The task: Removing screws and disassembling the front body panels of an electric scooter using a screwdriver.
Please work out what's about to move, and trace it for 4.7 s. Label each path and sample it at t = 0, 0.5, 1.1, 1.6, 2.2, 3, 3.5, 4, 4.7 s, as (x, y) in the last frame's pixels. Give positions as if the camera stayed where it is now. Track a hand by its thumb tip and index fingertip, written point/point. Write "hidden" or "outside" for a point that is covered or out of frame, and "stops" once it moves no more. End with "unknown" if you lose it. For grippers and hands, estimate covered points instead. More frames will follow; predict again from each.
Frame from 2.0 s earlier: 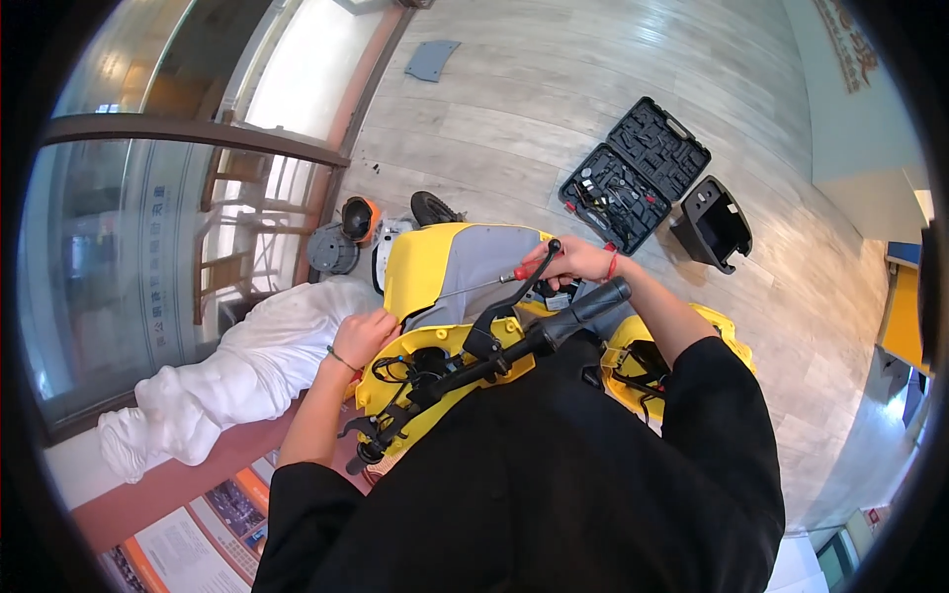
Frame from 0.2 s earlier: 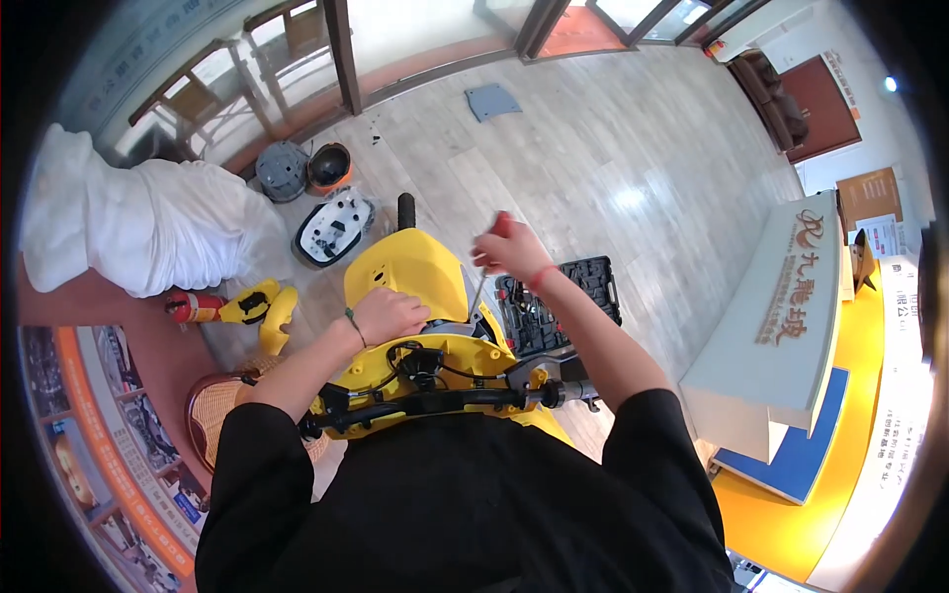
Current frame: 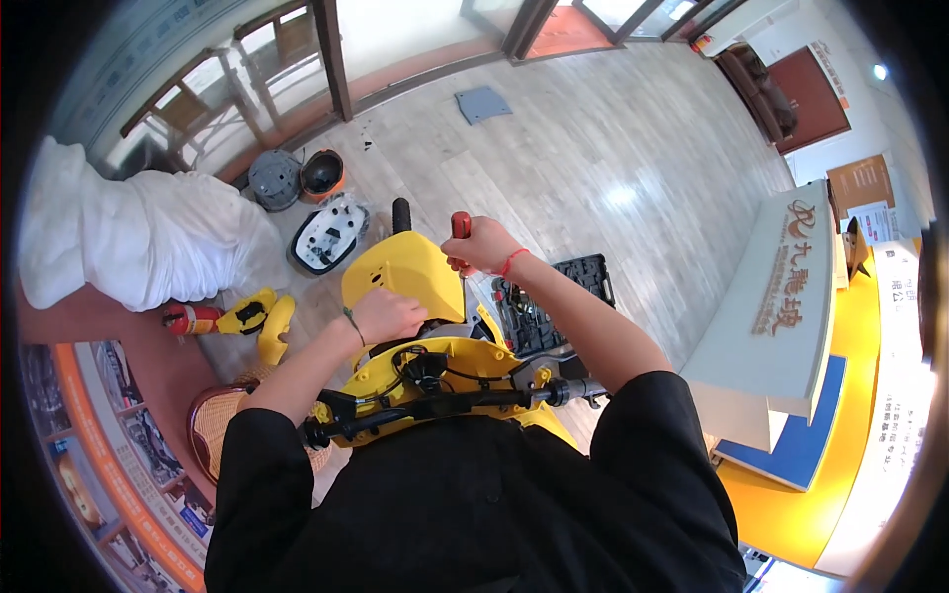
red-handled screwdriver: (461, 245) (536, 305) (569, 328) (564, 337) (498, 381) (487, 281) (493, 255) (569, 248) (614, 349)
yellow scooter front panel with headlight: (403, 274) (415, 275) (432, 277) (428, 277) (416, 273) (393, 276) (398, 263) (399, 268) (424, 267)
left hand: (418, 324)/(411, 320) (425, 320)/(417, 318) (420, 317)/(412, 312) (425, 322)/(417, 317) (431, 320)/(420, 316) (439, 322)/(427, 316) (433, 303)/(424, 299) (412, 320)/(404, 314) (422, 324)/(433, 301)
right hand: (448, 248)/(455, 256) (558, 285)/(548, 290) (598, 318)/(590, 319) (578, 321)/(568, 323) (487, 371)/(489, 360) (473, 278)/(469, 279) (482, 230)/(483, 237) (570, 226)/(564, 230) (654, 360)/(640, 358)

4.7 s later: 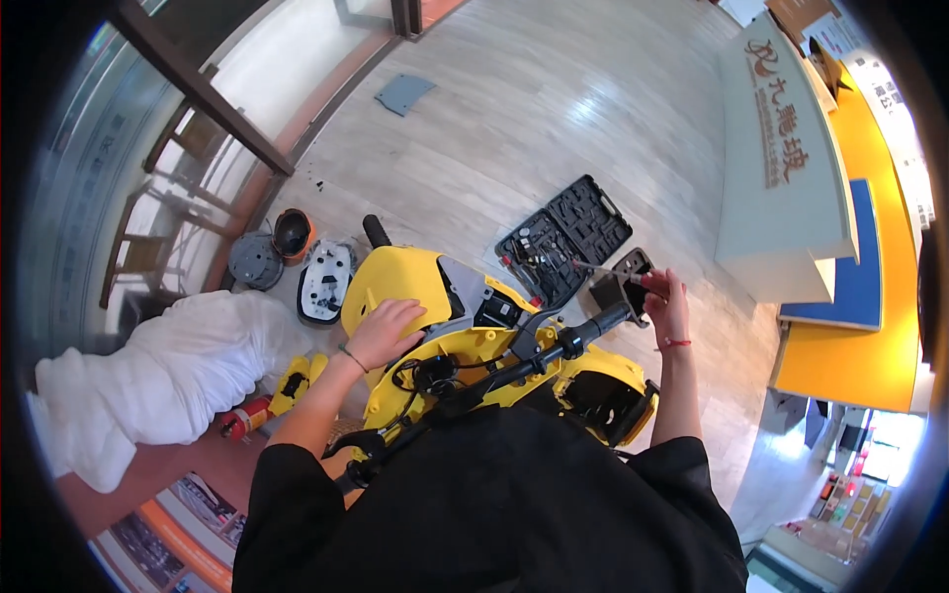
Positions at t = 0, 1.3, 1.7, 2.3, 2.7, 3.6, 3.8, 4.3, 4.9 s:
red-handled screwdriver: (623, 276) (488, 260) (491, 250) (484, 256) (478, 260) (459, 265) (464, 266) (477, 267) (493, 268)
yellow scooter front panel with headlight: (396, 285) (420, 255) (417, 254) (414, 261) (413, 262) (407, 265) (405, 262) (397, 265) (398, 269)
left hand: (420, 338)/(420, 311) (398, 332)/(398, 307) (401, 337)/(395, 313) (402, 353)/(401, 324) (397, 358)/(397, 327) (394, 363)/(389, 333) (395, 360)/(389, 331) (394, 371)/(389, 336) (397, 378)/(391, 339)
right hand: (668, 270)/(654, 273) (495, 258)/(490, 260) (494, 248)/(489, 249) (464, 276)/(464, 277) (481, 264)/(479, 268) (462, 273)/(462, 274) (464, 263)/(464, 261) (460, 263)/(461, 265) (495, 266)/(494, 272)

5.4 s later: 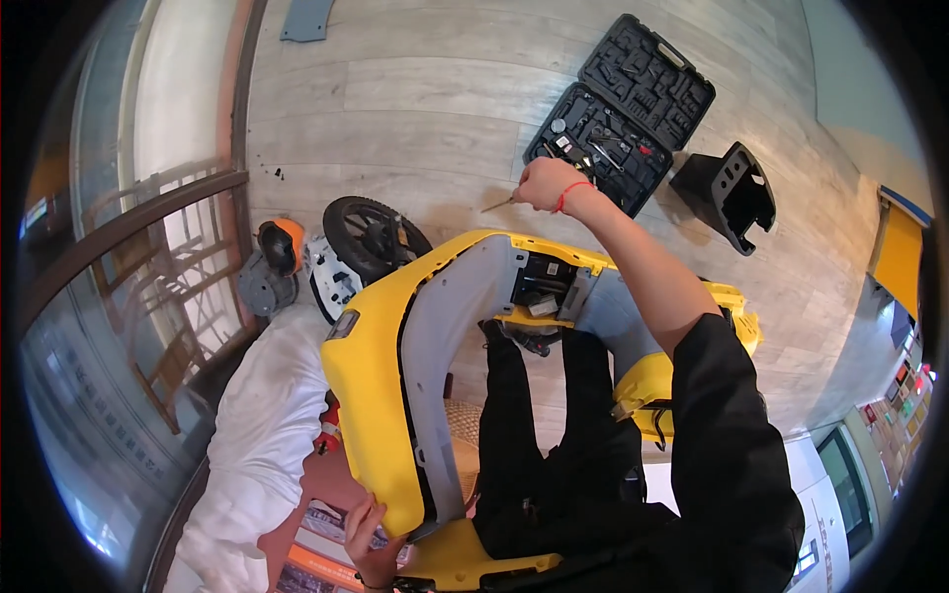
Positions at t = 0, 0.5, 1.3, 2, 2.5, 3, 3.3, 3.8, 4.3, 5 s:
red-handled screwdriver: (513, 199) (522, 218) (526, 234) (530, 246) (523, 246) (520, 238) (492, 231) (399, 230) (574, 247) (663, 336)
yellow scooter front panel with headlight: (365, 362) (367, 360) (358, 359) (358, 364) (357, 365) (355, 363) (352, 363) (317, 338) (345, 368) (345, 368)
left hand: (408, 535)/(383, 509) (407, 533)/(381, 507) (393, 523)/(374, 504) (394, 526)/(374, 506) (402, 531)/(378, 507) (395, 527)/(373, 505) (396, 529)/(372, 504) (328, 464)/(326, 448) (353, 508)/(354, 495) (364, 568)/(360, 558)
right hand: (520, 197)/(531, 197) (525, 215)/(535, 216) (507, 231)/(508, 229) (538, 251)/(536, 249) (541, 257)/(527, 246) (523, 243)/(523, 234) (503, 225)/(502, 213) (420, 259)/(416, 246) (591, 254)/(601, 254) (667, 343)/(660, 352)

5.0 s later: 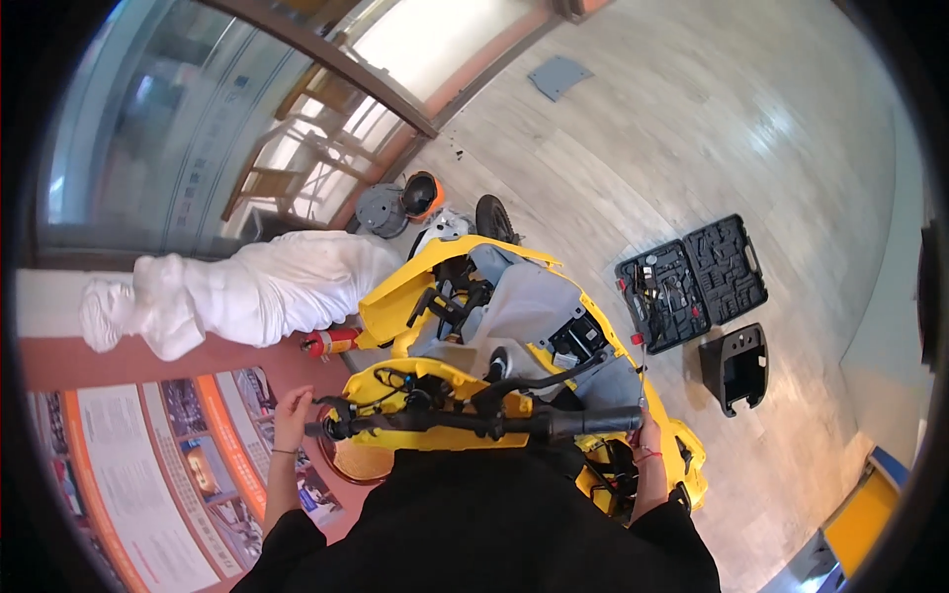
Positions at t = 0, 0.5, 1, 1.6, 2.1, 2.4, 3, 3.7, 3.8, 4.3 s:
red-handled screwdriver: (642, 403) (607, 485) (559, 486) (550, 527) (427, 520) (428, 509) (429, 488) (427, 486) (425, 483) (417, 483)
yellow scooter front panel with headlight: (397, 292) (397, 292) (397, 292) (397, 292) (421, 284) (402, 282) (367, 282) (369, 271) (368, 270) (354, 274)
left hand: (308, 396)/(310, 390) (290, 377)/(298, 373) (389, 450)/(392, 451) (361, 336)/(356, 320) (385, 301)/(392, 287) (377, 274)/(383, 267) (340, 260)/(341, 258) (353, 245)/(356, 238) (351, 244)/(355, 236) (318, 256)/(321, 249)
right hand: (642, 409)/(633, 416) (600, 484)/(594, 490) (548, 494)/(544, 495) (532, 522)/(529, 526) (411, 520)/(416, 529) (406, 513)/(410, 522) (414, 492)/(425, 497) (412, 486)/(421, 489) (411, 483)/(421, 485) (404, 484)/(414, 486)

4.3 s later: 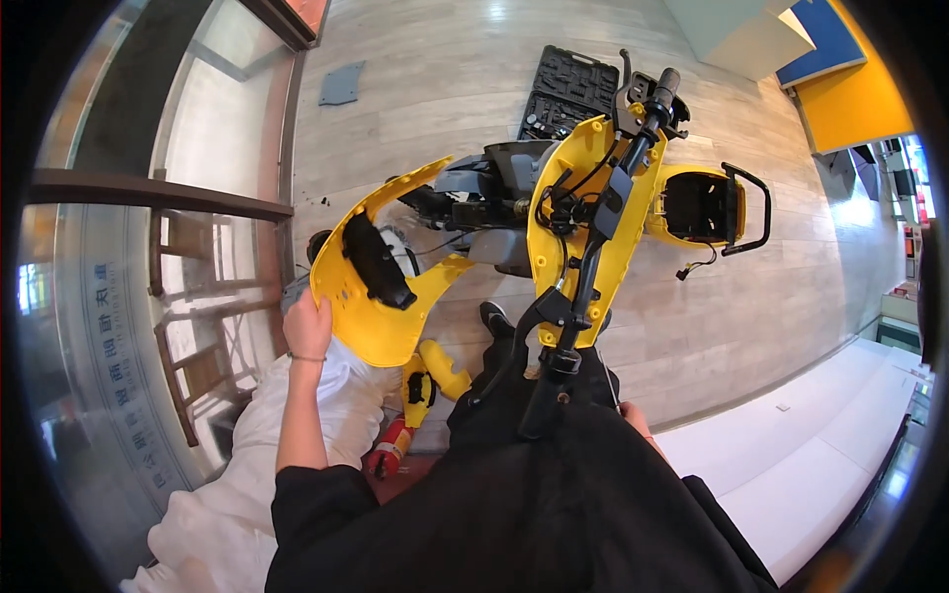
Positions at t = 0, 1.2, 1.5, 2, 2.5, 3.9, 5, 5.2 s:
red-handled screwdriver: (615, 400) (482, 319) (459, 341) (489, 350) (491, 339) (496, 318) (459, 369) (474, 373)
yellow scooter front panel with headlight: (374, 277) (376, 464) (392, 475) (417, 426) (449, 375) (420, 413) (417, 401) (420, 394)
left hand: (323, 297)/(318, 294) (310, 550)/(297, 533) (328, 554)/(313, 538) (364, 489)/(356, 477) (408, 445)/(403, 441) (486, 372)/(490, 381) (474, 379)/(483, 379) (492, 398)/(492, 389)
right hand: (610, 414)/(615, 409) (472, 332)/(467, 321) (441, 352)/(432, 354) (471, 356)/(491, 380) (479, 353)/(499, 374) (477, 336)/(475, 341) (462, 360)/(450, 354) (502, 387)/(491, 382)

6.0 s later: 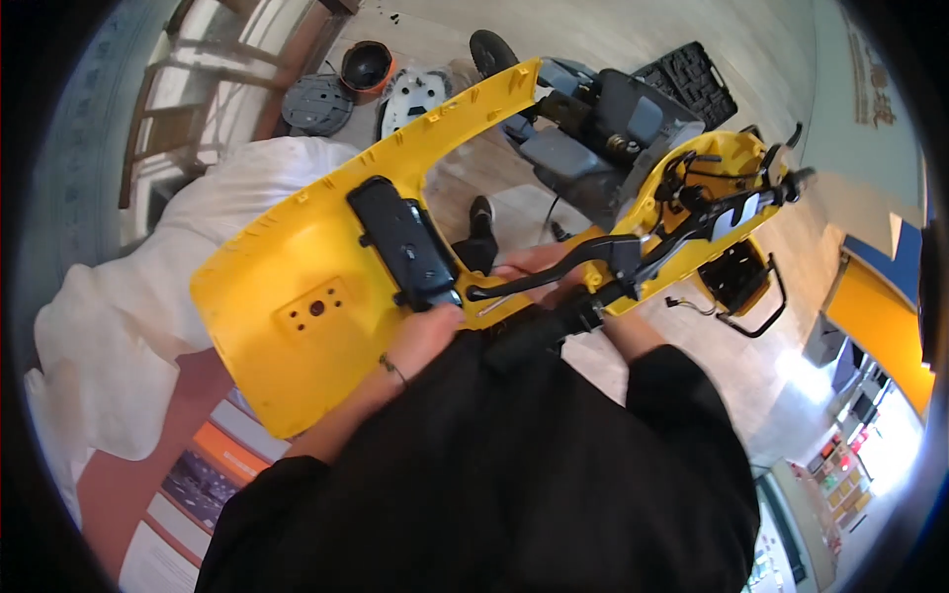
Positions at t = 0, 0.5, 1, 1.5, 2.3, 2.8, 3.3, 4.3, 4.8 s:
red-handled screwdriver: (507, 298) (512, 274) (517, 278) (549, 309) (522, 302) (605, 367) (608, 397) stops
yellow scooter front panel with headlight: (371, 270) (387, 272) (411, 307) (448, 328) (447, 306) (521, 312) (554, 300) (531, 303) (537, 300)
left hand: (454, 326)/(453, 328) (456, 336)/(450, 335) (485, 370)/(474, 358) (477, 376)/(458, 377) (453, 368)/(444, 359) (507, 382)/(510, 379) (505, 356)/(515, 355) (494, 360)/(502, 357) (494, 351)/(503, 351)
right hand: (515, 281)/(514, 273) (520, 257)/(519, 247) (551, 261)/(549, 253) (548, 310)/(549, 306) (520, 310)/(527, 303) (607, 374)/(609, 377) (601, 408)/(607, 405) (591, 406)/(601, 396) (597, 411)/(599, 400)

